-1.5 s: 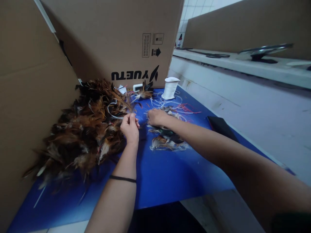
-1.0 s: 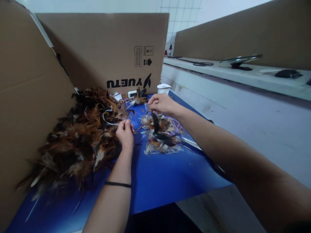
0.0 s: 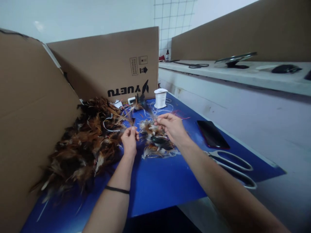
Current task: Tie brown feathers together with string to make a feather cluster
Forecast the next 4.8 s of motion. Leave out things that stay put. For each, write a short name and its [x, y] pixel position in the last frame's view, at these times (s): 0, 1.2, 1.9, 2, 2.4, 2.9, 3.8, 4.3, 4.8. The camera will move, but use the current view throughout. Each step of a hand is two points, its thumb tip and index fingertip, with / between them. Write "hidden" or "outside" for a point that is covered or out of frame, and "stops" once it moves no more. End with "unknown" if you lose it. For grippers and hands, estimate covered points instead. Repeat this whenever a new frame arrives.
bunch of brown and black feathers: [130, 121] [151, 124] [153, 124] [154, 124] [154, 123] [154, 123] [136, 113] [141, 117] [142, 119]
long dark feather: [147, 109] [162, 118] hidden hidden hidden hidden hidden hidden hidden
left hand: [135, 127]/[136, 129] [148, 130]/[148, 135] [148, 131]/[149, 137] [148, 131]/[149, 137] [148, 132]/[149, 135] [149, 133]/[150, 136] [136, 126]/[137, 129] [140, 128]/[141, 131] [142, 129]/[143, 133]
right hand: [157, 119]/[160, 119] [150, 132]/[151, 133] [150, 133]/[152, 136] [150, 133]/[151, 136] [152, 131]/[154, 136] [151, 131]/[154, 135] [154, 138]/[153, 141] [154, 131]/[157, 132] [155, 133]/[151, 130]

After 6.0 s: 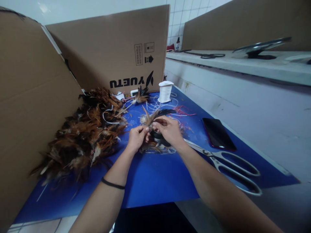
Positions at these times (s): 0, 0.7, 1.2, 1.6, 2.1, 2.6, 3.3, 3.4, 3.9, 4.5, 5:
bunch of brown and black feathers: [153, 117] [153, 117] [151, 115] [131, 107] [131, 108] [134, 108] [148, 111] [150, 112] [156, 114] [139, 106] [150, 113]
glossy black feather: [157, 136] [157, 136] [157, 136] [157, 136] [158, 135] [159, 124] [171, 109] [171, 109] [162, 106] hidden hidden
left hand: [150, 127]/[149, 134] [151, 128]/[150, 134] [146, 126]/[147, 130] [134, 119]/[134, 121] [134, 119]/[134, 121] [135, 120]/[136, 122] [147, 125]/[147, 128] [149, 126]/[149, 129] [154, 128]/[153, 131] [143, 123]/[143, 125] [148, 125]/[149, 129]
right hand: [154, 124]/[154, 122] [153, 127]/[151, 125] [154, 124]/[154, 122] [152, 133]/[149, 133] [159, 130]/[156, 130] [160, 125]/[161, 126] [172, 108]/[177, 111] [172, 108]/[177, 111] [162, 114]/[165, 115] [162, 123]/[159, 120] [148, 130]/[148, 132]

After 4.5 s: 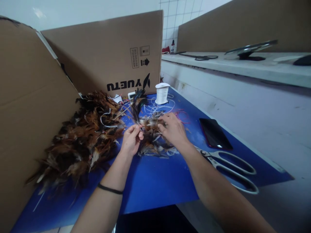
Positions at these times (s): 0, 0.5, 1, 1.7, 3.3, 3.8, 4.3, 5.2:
bunch of brown and black feathers: [137, 110] [147, 116] [155, 113] [156, 115] [161, 127] [161, 127] [162, 125] [162, 123]
left hand: [141, 126]/[140, 128] [146, 128]/[147, 132] [149, 129]/[149, 135] [152, 131]/[151, 135] [156, 136]/[153, 142] stops
right hand: [160, 125]/[157, 122] [146, 133]/[146, 135] [158, 119]/[162, 121] [152, 129]/[153, 129] unknown

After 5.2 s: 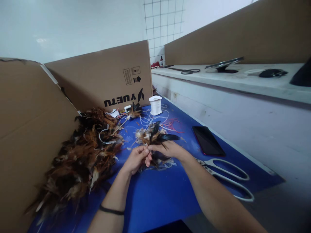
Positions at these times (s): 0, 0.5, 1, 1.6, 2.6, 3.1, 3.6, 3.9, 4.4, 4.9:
bunch of brown and black feathers: [156, 137] [156, 137] [154, 136] [153, 136] [147, 135] [136, 132] [127, 129] [130, 130] stops
left hand: [150, 149]/[150, 156] [150, 151]/[150, 158] [148, 150]/[149, 156] [147, 148]/[149, 154] [142, 146]/[143, 151] unknown
right hand: [149, 146]/[152, 151] [150, 149]/[150, 154] [149, 147]/[149, 153] [148, 145]/[145, 149] [147, 145]/[146, 144] [158, 132]/[156, 130] [166, 132]/[165, 126] [180, 122]/[179, 118] [160, 120]/[155, 121] [163, 114]/[161, 115]

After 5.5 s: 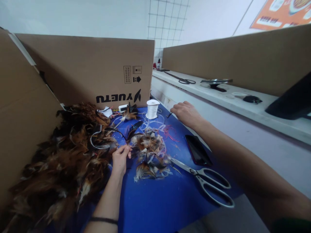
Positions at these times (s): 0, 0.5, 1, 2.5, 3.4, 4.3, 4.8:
bunch of brown and black feathers: [130, 134] [134, 135] [135, 136] [139, 139] [140, 139] [146, 140] [149, 151]
thin dark feather: [170, 115] [148, 133] [141, 139] [144, 145] [145, 150] [164, 122] [150, 140]
left hand: [129, 147]/[130, 147] [134, 149]/[133, 154] [134, 150]/[134, 153] [136, 152]/[138, 155] [136, 152]/[137, 155] [139, 152]/[140, 155] [140, 156]/[142, 154]
right hand: [175, 112]/[172, 114] [155, 132]/[152, 131] [146, 141]/[144, 140] [138, 151]/[139, 150] [138, 157]/[138, 152] [155, 124]/[156, 122] [145, 144]/[144, 144]

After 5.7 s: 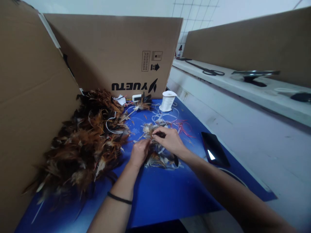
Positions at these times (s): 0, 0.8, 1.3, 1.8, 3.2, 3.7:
bunch of brown and black feathers: [158, 144] [158, 145] [158, 145] [157, 145] [142, 123] [145, 124]
left hand: [150, 142]/[152, 142] [150, 142]/[152, 141] [150, 142]/[152, 141] [150, 142]/[153, 142] [143, 134]/[143, 135] [145, 136]/[145, 137]
right hand: [156, 136]/[153, 135] [156, 139]/[153, 138] [156, 139]/[153, 138] [155, 139]/[152, 139] [180, 145]/[176, 146] [173, 156]/[173, 160]

